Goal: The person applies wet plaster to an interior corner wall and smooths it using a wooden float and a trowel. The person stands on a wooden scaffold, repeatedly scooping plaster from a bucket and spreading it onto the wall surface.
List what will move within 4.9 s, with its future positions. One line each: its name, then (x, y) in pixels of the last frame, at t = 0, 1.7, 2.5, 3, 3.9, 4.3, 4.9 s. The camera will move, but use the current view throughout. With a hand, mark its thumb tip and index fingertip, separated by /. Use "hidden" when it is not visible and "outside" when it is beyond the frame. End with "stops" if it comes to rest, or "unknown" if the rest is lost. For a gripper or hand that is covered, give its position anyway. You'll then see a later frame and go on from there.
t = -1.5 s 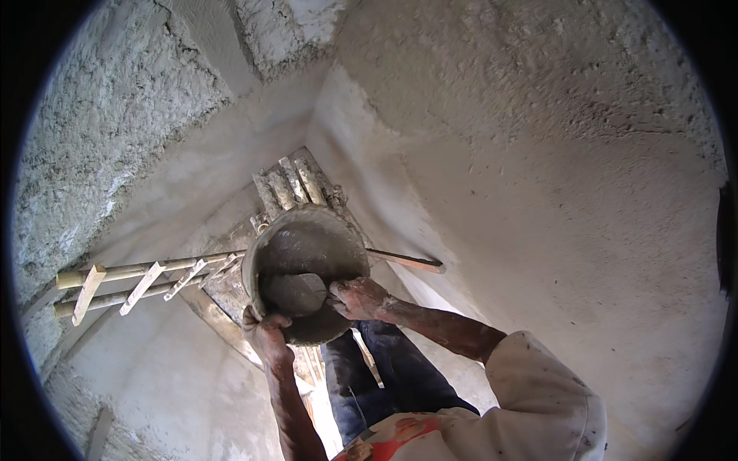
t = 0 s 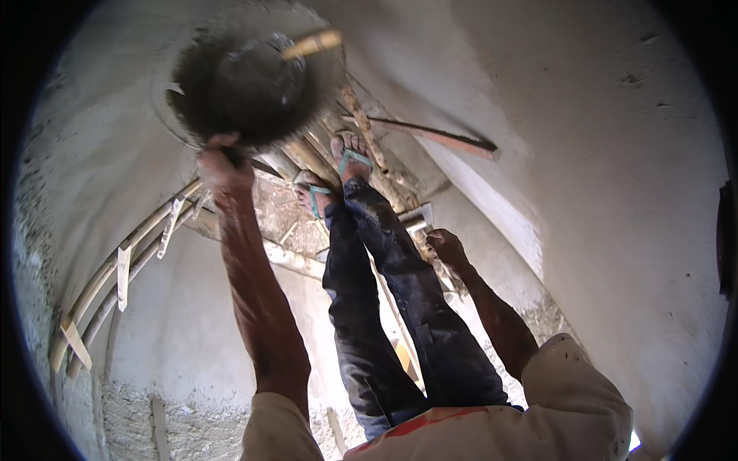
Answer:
round plaster-coated bucket: (248, 78) (230, 98) stops
long wooden float: (422, 239) (472, 245) hidden hidden hidden hidden hidden
left hand: (232, 144)/(227, 134) (369, 311)/(337, 276) unknown
right hand: (428, 236)/(428, 234) (481, 276)/(484, 259) (647, 423)/(687, 385) unknown

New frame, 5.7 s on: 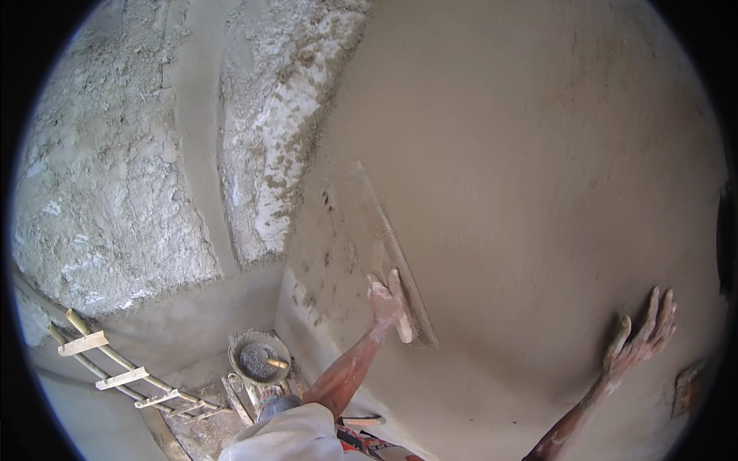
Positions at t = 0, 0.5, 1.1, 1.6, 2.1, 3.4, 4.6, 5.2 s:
long wooden float: (386, 256) (357, 172) (458, 83) (363, 68) (374, 178) (506, 235) (368, 296) (349, 268)
left hand: (394, 270)/(367, 266) (356, 183)/(333, 185) (443, 104)/(410, 90) (370, 48)/(346, 45) (356, 211)/(339, 200) (522, 245)/(509, 208) (353, 321)/(341, 313) (349, 289)/(330, 270)

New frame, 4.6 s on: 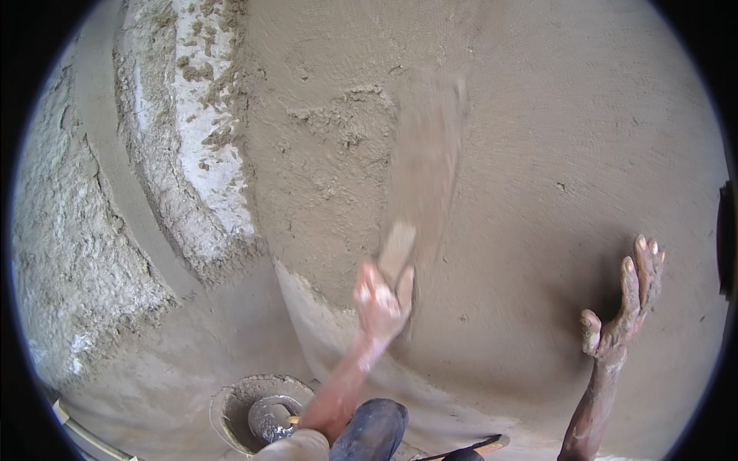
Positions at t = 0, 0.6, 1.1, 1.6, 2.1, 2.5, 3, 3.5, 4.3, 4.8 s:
long wooden float: (421, 202) (360, 149) (318, 164) (323, 231) (332, 80) (308, 199) (330, 274) (372, 173) (342, 275) (295, 64)
left hand: (410, 272)/(379, 264) (376, 189)/(326, 183) (321, 172)/(287, 176) (330, 252)/(300, 256) (335, 63)/(299, 80) (305, 195)/(281, 209) (332, 279)/(318, 291) (379, 213)/(338, 208) (343, 284)/(328, 288) (286, 42)/(264, 63)

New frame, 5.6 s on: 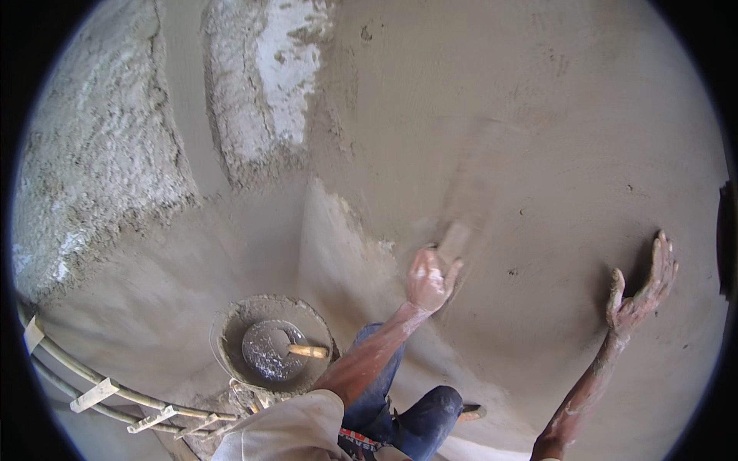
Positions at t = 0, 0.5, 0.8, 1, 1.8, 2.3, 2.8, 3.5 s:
long wooden float: (465, 219) (325, 172) (369, 188) (388, 119) (417, 117) (341, 178) (462, 20) (371, 218)
left hand: (458, 265)/(428, 239) (336, 196)/(318, 192) (363, 214)/(341, 205) (370, 156)/(343, 149) (402, 156)/(383, 152) (346, 201)/(320, 198) (468, 28)/(426, 18) (381, 242)/(352, 232)

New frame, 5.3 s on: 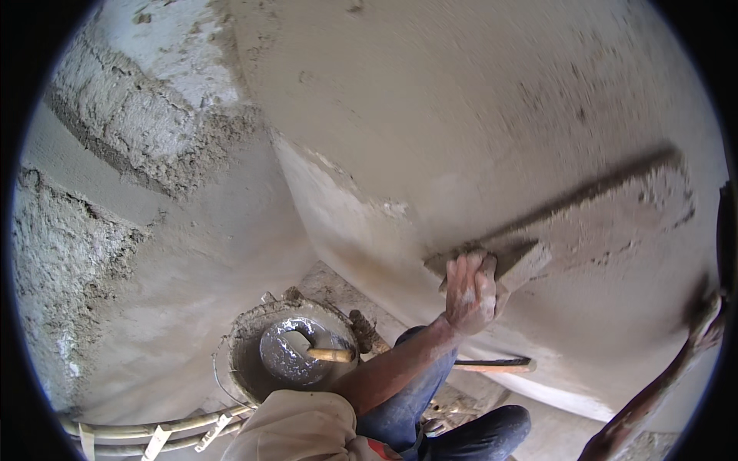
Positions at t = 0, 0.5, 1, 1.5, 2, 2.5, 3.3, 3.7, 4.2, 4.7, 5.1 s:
round plaster-coated bucket: (294, 350) (294, 350) (294, 350) (294, 350) (294, 350) (294, 350) (308, 361) (313, 366) (321, 370) stops
metal trowel with wooden handle: (311, 350) (311, 350) (311, 350) (311, 350) (311, 350) (311, 350) (319, 347) (317, 335) (328, 328) (324, 313) (341, 361)
long wooden float: (559, 230) (466, 261) (441, 310) (472, 353) (476, 447) hidden hidden hidden hidden hidden hidden
left hand: (506, 285)/(489, 254) (469, 308)/(449, 290) (448, 310)/(441, 302) (461, 345)/(449, 356) (444, 359)/(432, 369) (300, 321)/(286, 299) (231, 349)/(242, 352) (240, 353)/(247, 349) (262, 357)/(258, 352) (266, 355)/(263, 347) (271, 349)/(269, 344)

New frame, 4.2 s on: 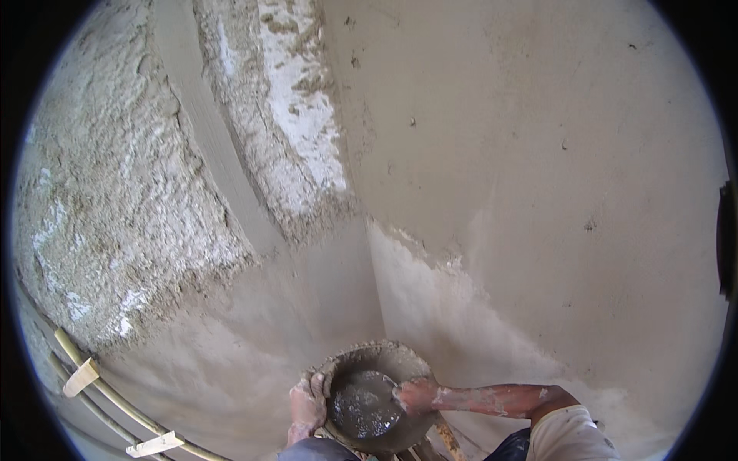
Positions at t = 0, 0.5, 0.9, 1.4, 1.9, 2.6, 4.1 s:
metal trowel with wooden handle: (386, 388) (387, 365) (393, 416) (381, 406) (362, 406) (422, 357) (464, 272)
left hand: (320, 375)/(317, 377) (325, 372)/(323, 371) (331, 368)/(331, 369) (300, 371)/(307, 376) (288, 379)/(304, 387) (343, 369)/(342, 369) (287, 388)/(301, 395)
right hand: (405, 404)/(400, 394) (411, 376)/(408, 369) (416, 422)/(417, 414) (414, 409)/(421, 400) (405, 407)/(405, 391) (463, 369)/(459, 357) (472, 300)/(470, 301)

